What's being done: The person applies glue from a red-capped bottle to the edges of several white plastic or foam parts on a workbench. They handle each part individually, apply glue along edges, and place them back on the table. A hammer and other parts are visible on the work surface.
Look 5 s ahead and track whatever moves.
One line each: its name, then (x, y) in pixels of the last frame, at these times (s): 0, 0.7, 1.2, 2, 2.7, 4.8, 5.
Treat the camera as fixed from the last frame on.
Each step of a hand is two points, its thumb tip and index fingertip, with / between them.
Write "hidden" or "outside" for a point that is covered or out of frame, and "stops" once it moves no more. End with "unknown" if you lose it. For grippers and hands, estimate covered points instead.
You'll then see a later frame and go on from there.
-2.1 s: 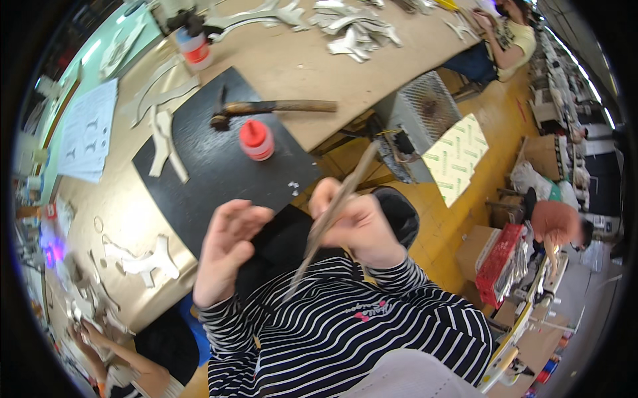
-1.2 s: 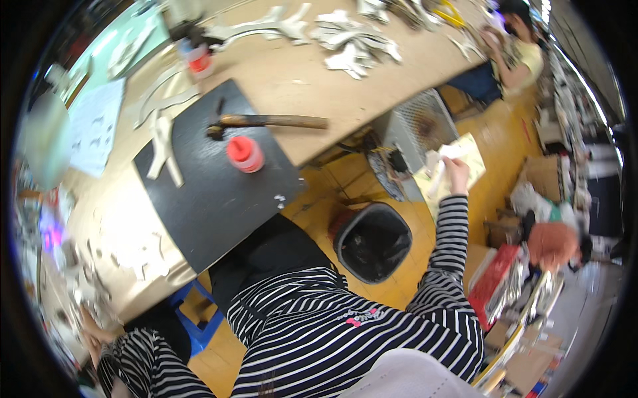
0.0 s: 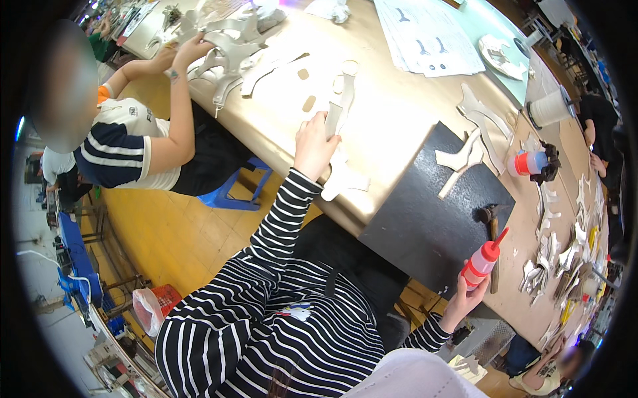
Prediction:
red-capped glue bottle: (480, 263) (518, 292) (504, 307) (500, 295) (501, 287) (492, 295) (492, 292)
white Y-shaped cut part: (339, 104) (419, 220) (432, 243) (430, 245) (427, 246) (424, 242) (425, 237)
left hand: (341, 137)/(328, 117) (423, 222)/(429, 213) (434, 245)/(438, 239) (434, 249)/(438, 243) (430, 249)/(435, 245) (428, 246)/(433, 239) (430, 242)/(433, 235)
right hand: (461, 275)/(483, 263) (527, 321)/(537, 287) (493, 366)/(517, 312) (475, 363)/(502, 305) (454, 343)/(494, 299) (444, 347)/(490, 304) (440, 345)/(488, 301)

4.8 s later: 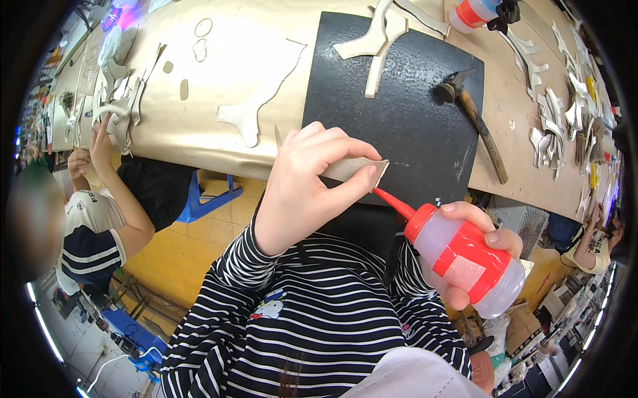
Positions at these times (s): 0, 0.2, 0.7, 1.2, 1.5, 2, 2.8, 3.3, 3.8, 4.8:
red-capped glue bottle: (463, 258) (459, 254) (456, 261) (456, 261) (460, 257) (463, 256) (470, 247) (472, 252) (460, 256) (480, 242)
left hand: (364, 172)/(368, 159) (365, 165)/(367, 154) (363, 164)/(365, 153) (364, 166)/(365, 154) (365, 169)/(367, 157) (367, 172)/(369, 161) (367, 174)/(369, 163) (365, 174)/(366, 162) (363, 171)/(364, 160) (357, 156)/(357, 140)
right hand: (432, 308)/(486, 233) (425, 307)/(481, 230) (407, 313)/(481, 241) (410, 313)/(480, 239) (423, 310)/(484, 238) (424, 312)/(490, 239) (443, 311)/(495, 224) (447, 314)/(497, 224) (421, 312)/(483, 228) (502, 305)/(516, 227)

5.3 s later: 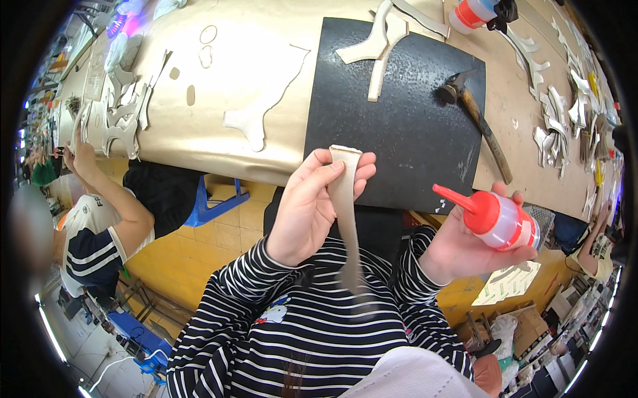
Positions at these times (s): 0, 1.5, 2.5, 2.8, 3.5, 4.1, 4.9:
red-capped glue bottle: (500, 221) (483, 225) (483, 226) (482, 225) (481, 228) (476, 231) (512, 207)
white Y-shaped cut part: (345, 204) (377, 187) (382, 184) (381, 183) (383, 181) (384, 174) (344, 174)
left hand: (338, 162)/(349, 155) (375, 198)/(382, 164) (379, 196)/(388, 165) (380, 195)/(388, 164) (380, 194)/(388, 163) (374, 188)/(384, 160) (365, 139)/(365, 131)
right hand: (533, 266)/(522, 203) (515, 260)/(506, 197) (515, 264)/(506, 199) (513, 263)/(506, 198) (511, 275)/(507, 202) (508, 287)/(507, 203) (543, 236)/(526, 189)

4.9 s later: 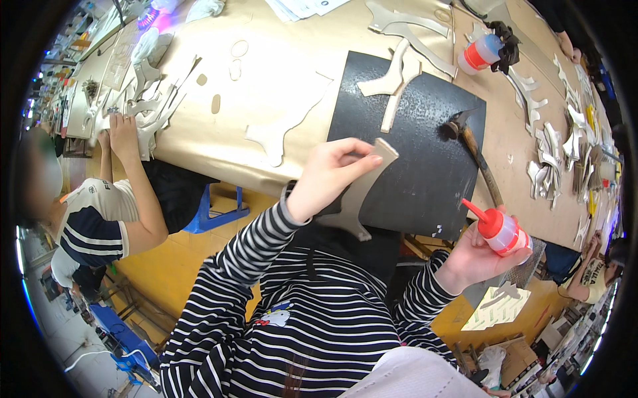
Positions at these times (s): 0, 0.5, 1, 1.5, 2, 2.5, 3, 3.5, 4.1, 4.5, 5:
red-capped glue bottle: (502, 232) (497, 236) (506, 242) (488, 253) (484, 253) (481, 255) (473, 262) (467, 269) (462, 275) (469, 265) (488, 244)
white Y-shaped cut part: (358, 193) (381, 171) stops
wider white Y-shaped cut part: (283, 121) (307, 96) (345, 220) (384, 232) (390, 220) (391, 215) (392, 207) (392, 203) (391, 202) (387, 211) (370, 254)
left hand: (376, 165)/(376, 158) (310, 109)/(298, 86) (352, 212)/(358, 175) (383, 233)/(403, 197) (385, 231)/(408, 194) (385, 228)/(410, 191) (383, 222)/(405, 187) (380, 217)/(403, 184) (376, 217)/(401, 182) (380, 224)/(401, 191) (384, 236)/(399, 210)
right hand: (530, 256)/(516, 216) (524, 257)/(511, 223) (535, 277)/(526, 226) (516, 289)/(509, 227) (510, 288)/(508, 229) (505, 288)/(508, 232) (490, 307)/(504, 240) (471, 323)/(501, 250) (459, 332)/(491, 257) (470, 309)/(504, 245) (521, 268)/(508, 220)

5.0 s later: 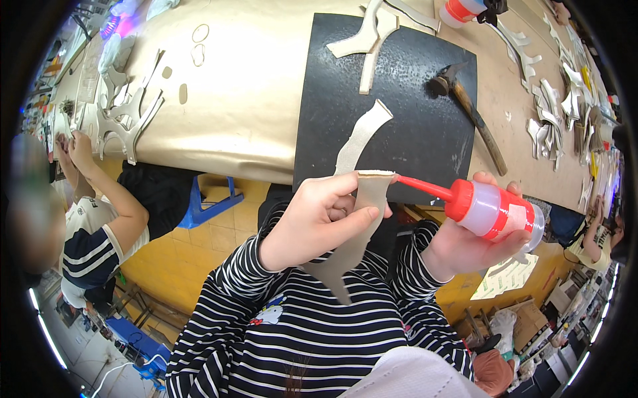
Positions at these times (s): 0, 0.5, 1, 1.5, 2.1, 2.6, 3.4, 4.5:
red-capped glue bottle: (493, 212) (487, 216) (486, 220) (485, 221) (481, 223) (478, 222) (482, 219) (477, 149)
white Y-shaped cut part: (360, 137) (360, 137) (360, 137) (360, 137) (360, 137) (360, 137) (360, 137) (377, 115)
wider white Y-shaped cut part: (357, 235) (346, 241) (346, 241) (348, 245) (351, 248) (352, 251) (353, 252) (349, 176)
left hand: (373, 211)/(388, 180) (369, 216)/(381, 201) (370, 215)/(382, 202) (372, 218)/(384, 201) (371, 219)/(388, 198) (376, 218)/(378, 213) (373, 219)/(379, 214) (362, 146)/(350, 130)
right hand: (532, 240)/(514, 184) (526, 248)/(506, 187) (524, 252)/(508, 190) (522, 268)/(512, 197) (518, 266)/(507, 193) (516, 276)/(510, 196) (522, 259)/(505, 189) (474, 143)/(451, 125)

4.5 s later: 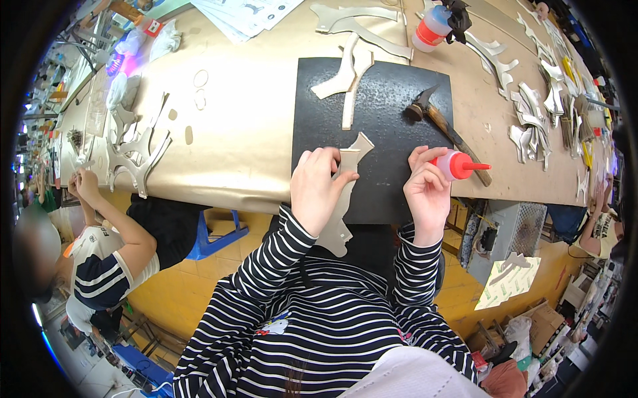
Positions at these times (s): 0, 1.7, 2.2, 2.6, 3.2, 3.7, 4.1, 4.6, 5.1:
white Y-shaped cut part: (360, 146) (535, 272) (533, 271) (521, 281) stops
wider white Y-shaped cut part: (340, 204) (529, 274) (529, 269) (530, 267) (532, 253) (541, 276) (524, 260) stops
left hand: (350, 176)/(338, 162) (291, 148)/(295, 140) (301, 155)/(306, 145) (298, 160)/(304, 151) (298, 162)/(304, 153) (299, 163)/(305, 154) (298, 168)/(304, 158) (306, 171)/(311, 161) (312, 136)/(316, 122)
right hand: (453, 160)/(429, 146) (524, 278)/(529, 273) (525, 268)/(529, 264) (525, 266)/(531, 266) (526, 256)/(530, 258) (540, 273)/(543, 272) (522, 263)/(530, 258) (535, 264)/(544, 258) (441, 233)/(440, 224)

